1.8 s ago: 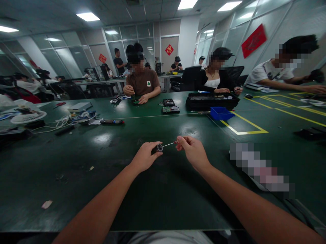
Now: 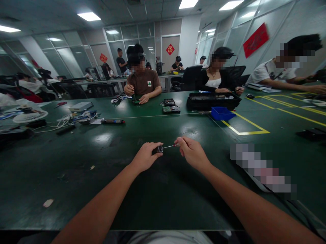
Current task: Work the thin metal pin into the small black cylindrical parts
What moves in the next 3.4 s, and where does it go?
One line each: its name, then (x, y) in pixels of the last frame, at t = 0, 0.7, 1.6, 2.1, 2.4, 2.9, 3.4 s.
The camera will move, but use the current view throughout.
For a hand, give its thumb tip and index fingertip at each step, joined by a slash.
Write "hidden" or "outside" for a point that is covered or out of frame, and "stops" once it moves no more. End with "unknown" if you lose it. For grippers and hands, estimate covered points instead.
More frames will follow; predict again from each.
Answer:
small black cylinder with silver rim: (158, 149) (159, 147) (159, 149) (159, 150) (159, 149) (153, 142) (159, 150)
thin metal pin tool with red handle: (172, 146) (173, 142) (172, 144) (174, 142) (176, 143) stops
left hand: (161, 154)/(163, 144) (162, 151)/(164, 142) (161, 153)/(165, 143) (161, 154)/(164, 144) (162, 154)/(164, 145) (159, 145)/(158, 141) (163, 153)/(162, 151)
right hand: (177, 139)/(174, 145) (181, 136)/(179, 139) (178, 138)/(176, 141) (183, 135)/(181, 139) stops

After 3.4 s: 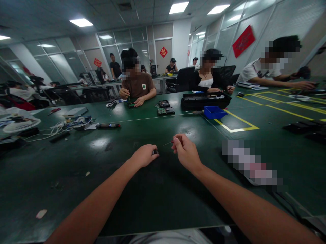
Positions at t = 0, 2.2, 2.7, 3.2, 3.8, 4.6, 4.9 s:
small black cylinder with silver rim: (154, 152) hidden hidden (53, 159) (151, 142) (154, 149) (154, 148)
thin metal pin tool with red handle: (171, 142) (167, 145) (167, 145) (166, 146) (169, 153) (167, 144) (167, 144)
right hand: (175, 138)/(172, 140) (172, 140)/(169, 142) (172, 140)/(169, 142) (169, 141)/(168, 143) (168, 143)/(172, 149) (173, 138)/(170, 139) (174, 137)/(171, 139)

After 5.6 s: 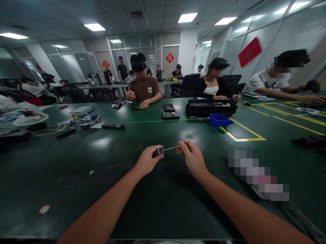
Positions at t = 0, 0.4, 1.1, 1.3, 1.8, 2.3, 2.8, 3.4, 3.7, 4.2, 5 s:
right hand: (181, 142)/(178, 143) (175, 146)/(181, 155) (176, 146)/(171, 151) (175, 147)/(171, 145) (174, 150)/(172, 142) (173, 150)/(173, 138) (176, 148)/(173, 142) (175, 147)/(176, 147) (182, 141)/(180, 146) (180, 142)/(179, 144) (179, 143)/(179, 146)

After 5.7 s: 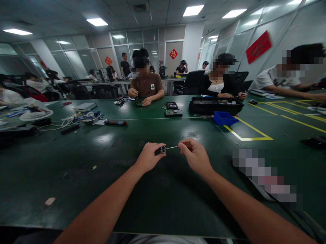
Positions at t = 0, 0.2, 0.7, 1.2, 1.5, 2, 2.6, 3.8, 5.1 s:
small black cylinder with silver rim: (161, 150) (161, 150) (161, 150) (161, 150) (159, 147) (161, 148) (161, 149) (162, 148) (171, 151)
thin metal pin tool with red handle: (174, 147) (174, 148) (174, 150) (174, 149) (174, 145) (175, 147) (175, 146) (175, 145) (181, 142)
left hand: (165, 154)/(166, 145) (165, 155)/(166, 146) (165, 155)/(166, 147) (164, 154)/(166, 146) (163, 151)/(164, 142) (163, 152)/(165, 144) (165, 154)/(167, 145) (165, 153)/(167, 144) (174, 153)/(175, 149)
right hand: (179, 143)/(179, 146) (180, 145)/(177, 147) (181, 143)/(176, 148) (182, 143)/(178, 144) (182, 139)/(180, 142) (185, 138)/(183, 142) (181, 140)/(179, 145) (184, 138)/(182, 142) (193, 135)/(189, 138)

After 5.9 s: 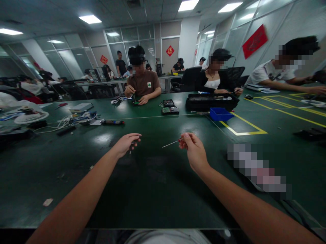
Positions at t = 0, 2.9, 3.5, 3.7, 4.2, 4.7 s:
small black cylinder with silver rim: (134, 142) (30, 171) (28, 172) (27, 172) (70, 153) (145, 142)
thin metal pin tool with red handle: (173, 143) (171, 145) (170, 146) (170, 146) (170, 146) (167, 148)
left hand: (139, 137)/(141, 136) (32, 169)/(32, 161) (30, 171)/(30, 163) (31, 169)/(29, 163) (73, 150)/(74, 144) (150, 149)/(153, 141)
right hand: (184, 133)/(181, 137) (180, 135)/(178, 139) (180, 136)/(177, 139) (179, 136)/(177, 139) (178, 136)/(176, 140) (175, 139)/(172, 143)

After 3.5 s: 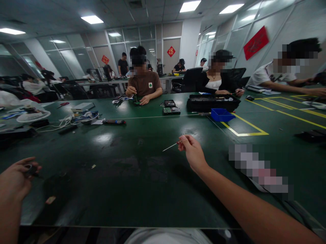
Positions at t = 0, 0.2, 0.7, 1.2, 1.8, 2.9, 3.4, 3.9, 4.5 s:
small black cylinder with silver rim: (31, 170) (30, 170) (73, 152) (147, 141) (156, 148) stops
left hand: (33, 169)/(33, 161) (34, 167)/(32, 161) (76, 149)/(77, 143) (152, 148)/(155, 141) (159, 152)/(162, 145) stops
right hand: (181, 136)/(179, 139) (181, 136)/(179, 139) (180, 136)/(178, 140) (177, 138)/(174, 143) (180, 138)/(177, 138) (176, 138)/(177, 144) (173, 144)/(174, 145) (174, 142)/(171, 143) (177, 141)/(177, 141)

